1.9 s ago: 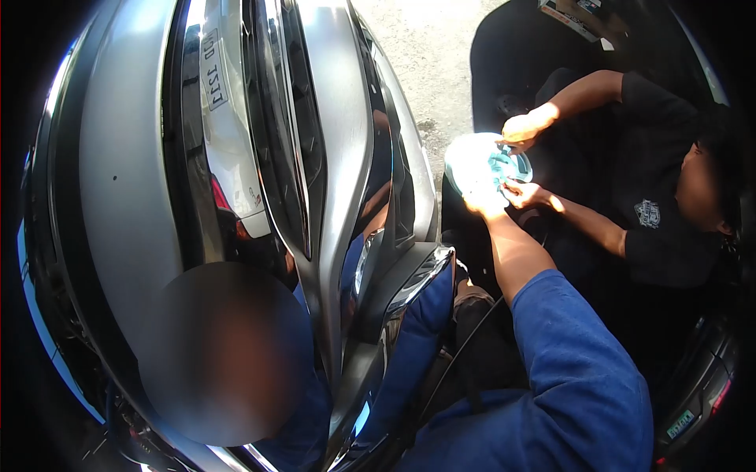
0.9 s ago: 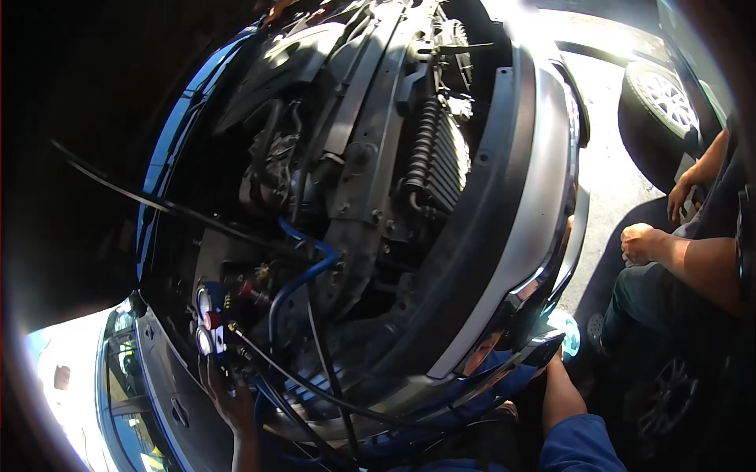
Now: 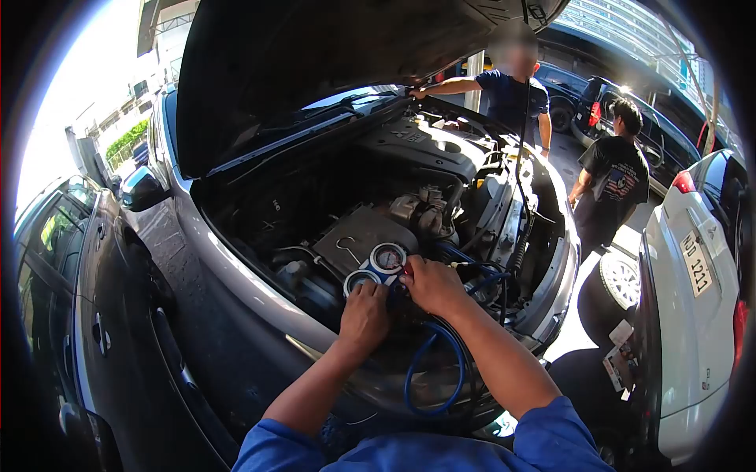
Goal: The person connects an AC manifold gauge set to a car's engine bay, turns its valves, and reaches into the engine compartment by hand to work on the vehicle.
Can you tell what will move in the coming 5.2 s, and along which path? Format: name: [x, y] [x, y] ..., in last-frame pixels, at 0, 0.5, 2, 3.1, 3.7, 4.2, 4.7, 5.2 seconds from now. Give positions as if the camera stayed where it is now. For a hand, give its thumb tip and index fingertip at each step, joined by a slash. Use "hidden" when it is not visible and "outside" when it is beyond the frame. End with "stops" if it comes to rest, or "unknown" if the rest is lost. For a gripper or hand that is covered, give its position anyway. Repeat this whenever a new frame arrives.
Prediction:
blue AC manifold gauge set: [383, 274] [382, 281] [374, 276] [392, 287] [386, 287] [384, 285] [385, 286] [394, 285]
left hand: [393, 307]/[384, 291] [388, 250]/[377, 241] [392, 242]/[386, 241] stops
right hand: [405, 278]/[414, 264] [410, 291]/[424, 264] [383, 304]/[385, 286] [405, 244]/[411, 244] [413, 252]/[422, 258] stops

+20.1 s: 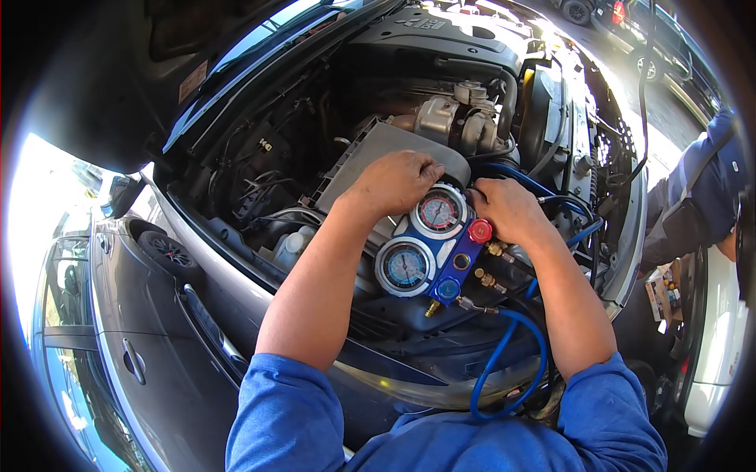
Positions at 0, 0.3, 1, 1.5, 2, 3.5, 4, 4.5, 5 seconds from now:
blue AC manifold gauge set: [432, 247] [433, 246] [432, 247] [434, 247] [440, 232] [437, 247] [437, 247] [435, 247] [420, 248]
teal refrigerant tank: hidden hidden hidden hidden [624, 349] [569, 351] hidden hidden hidden
left hand: [439, 168]/[429, 170] [439, 168]/[429, 169] [427, 162]/[422, 161] [387, 159]/[369, 146] [370, 161]/[364, 139] [374, 154]/[362, 148] [314, 117]/[312, 119] [363, 145]/[352, 144] [360, 141]/[351, 142]
right hand: [472, 193]/[483, 199] [472, 193]/[482, 199] [473, 191]/[483, 197] [479, 244]/[490, 222] [448, 304]/[447, 285] [572, 356]/[569, 366] [654, 375]/[656, 370] [427, 294]/[454, 289] [438, 311]/[446, 289]

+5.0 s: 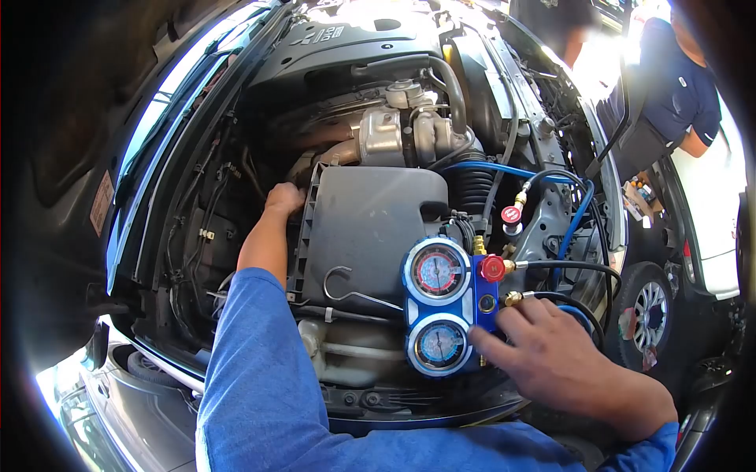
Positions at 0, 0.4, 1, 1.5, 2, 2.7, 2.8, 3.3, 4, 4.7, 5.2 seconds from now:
right hand: [498, 360]/[498, 337] [493, 371]/[488, 352] [486, 362]/[497, 342] [483, 361]/[506, 337] [523, 382]/[520, 360] [510, 386]/[510, 372] stops

